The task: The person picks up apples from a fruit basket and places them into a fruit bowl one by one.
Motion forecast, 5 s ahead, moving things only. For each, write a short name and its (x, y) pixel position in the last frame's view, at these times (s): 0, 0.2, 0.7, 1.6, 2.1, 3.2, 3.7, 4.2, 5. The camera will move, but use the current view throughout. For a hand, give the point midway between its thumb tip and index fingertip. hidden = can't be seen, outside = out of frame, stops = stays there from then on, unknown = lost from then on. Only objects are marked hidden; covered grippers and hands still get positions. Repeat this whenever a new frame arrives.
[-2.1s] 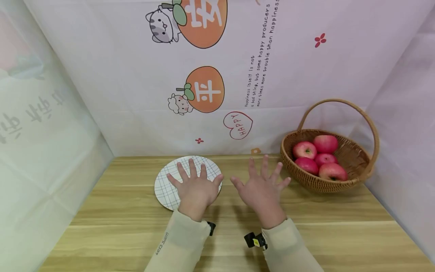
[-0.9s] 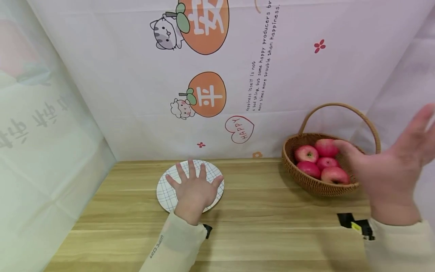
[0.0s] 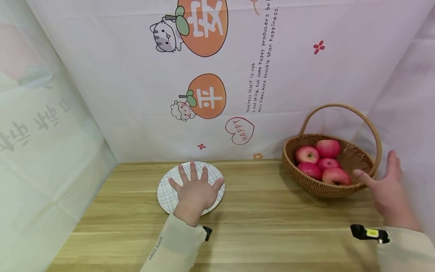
wicker basket with handle: (329, 165) (329, 165) (329, 165) (330, 165) (315, 167) (288, 170) (282, 171) (277, 174) (274, 177)
red-yellow apple: (309, 170) (309, 170) (309, 170) (309, 170) (296, 174) (273, 180) (267, 183) (263, 185) (259, 188)
red-yellow apple: (336, 178) (336, 178) (336, 178) (336, 178) (323, 178) (299, 183) (293, 185) (288, 188) (285, 191)
red-yellow apple: (307, 156) (307, 156) (307, 156) (307, 156) (294, 157) (270, 162) (265, 163) (259, 165) (255, 167)
right hand: (380, 161) (369, 162) (358, 164) (358, 170) (344, 170) (318, 176) (313, 180) (309, 182) (305, 184)

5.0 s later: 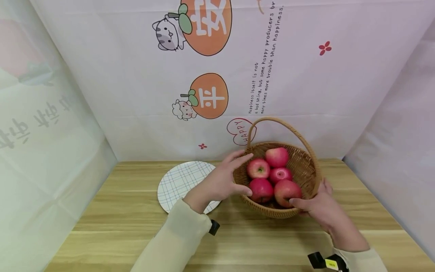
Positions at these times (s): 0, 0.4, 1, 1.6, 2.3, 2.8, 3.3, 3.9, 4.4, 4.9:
red-yellow apple: (261, 190) (261, 189) (261, 190) (260, 192) (262, 198) (263, 201) (264, 191) (254, 188) (214, 184) (189, 178)
red-yellow apple: (258, 169) (253, 188) stops
left hand: (258, 174) (273, 186) (270, 188) (270, 192) (272, 196) (273, 199) (271, 182) (259, 178) (216, 175) (191, 171)

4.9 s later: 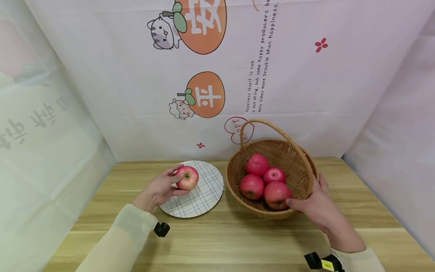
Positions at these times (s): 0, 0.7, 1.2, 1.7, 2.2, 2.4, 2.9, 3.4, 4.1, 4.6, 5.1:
red-yellow apple: (186, 178) (182, 171) (180, 167) stops
left hand: (188, 170) (182, 165) (176, 161) (174, 160) (160, 152) (168, 143) (226, 168) (256, 182) (273, 186) (278, 184) (285, 196)

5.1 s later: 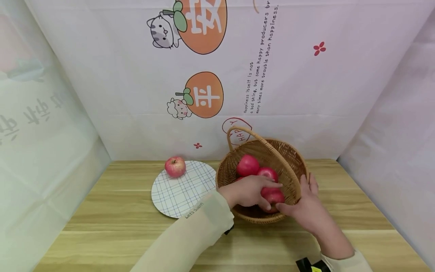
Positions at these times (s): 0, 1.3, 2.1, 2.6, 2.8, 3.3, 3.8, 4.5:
red-yellow apple: (272, 199) (273, 202) (257, 187) (242, 182) (230, 183) (180, 193) (162, 194) (162, 187)
left hand: (282, 197) (283, 201) (264, 179) (246, 173) (235, 174) (184, 182) (163, 184) (164, 179)
right hand: (294, 189) (287, 198) stops

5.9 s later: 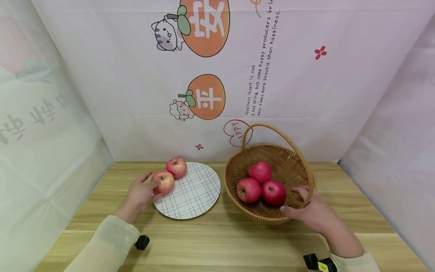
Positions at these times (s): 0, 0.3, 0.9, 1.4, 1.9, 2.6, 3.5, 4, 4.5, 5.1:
red-yellow apple: (249, 190) (249, 190) (249, 190) (249, 190) (248, 191) (248, 193) (252, 202) (255, 204) stops
left hand: (159, 175) (154, 165) (216, 180) (249, 180) (256, 184) (255, 194) (258, 198) (260, 200) (265, 203) (266, 202)

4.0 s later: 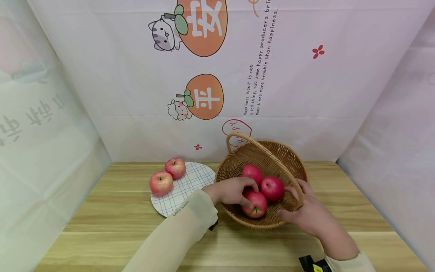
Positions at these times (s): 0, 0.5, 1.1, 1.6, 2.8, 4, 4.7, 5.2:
red-yellow apple: (254, 204) (255, 206) (256, 206) (255, 200) (208, 155) (199, 174) (200, 170) (202, 172)
left hand: (259, 200) (263, 203) (265, 202) (261, 194) (208, 146) (202, 168) (201, 165) (212, 152)
right hand: (283, 200) (285, 199) (288, 197) (291, 196) stops

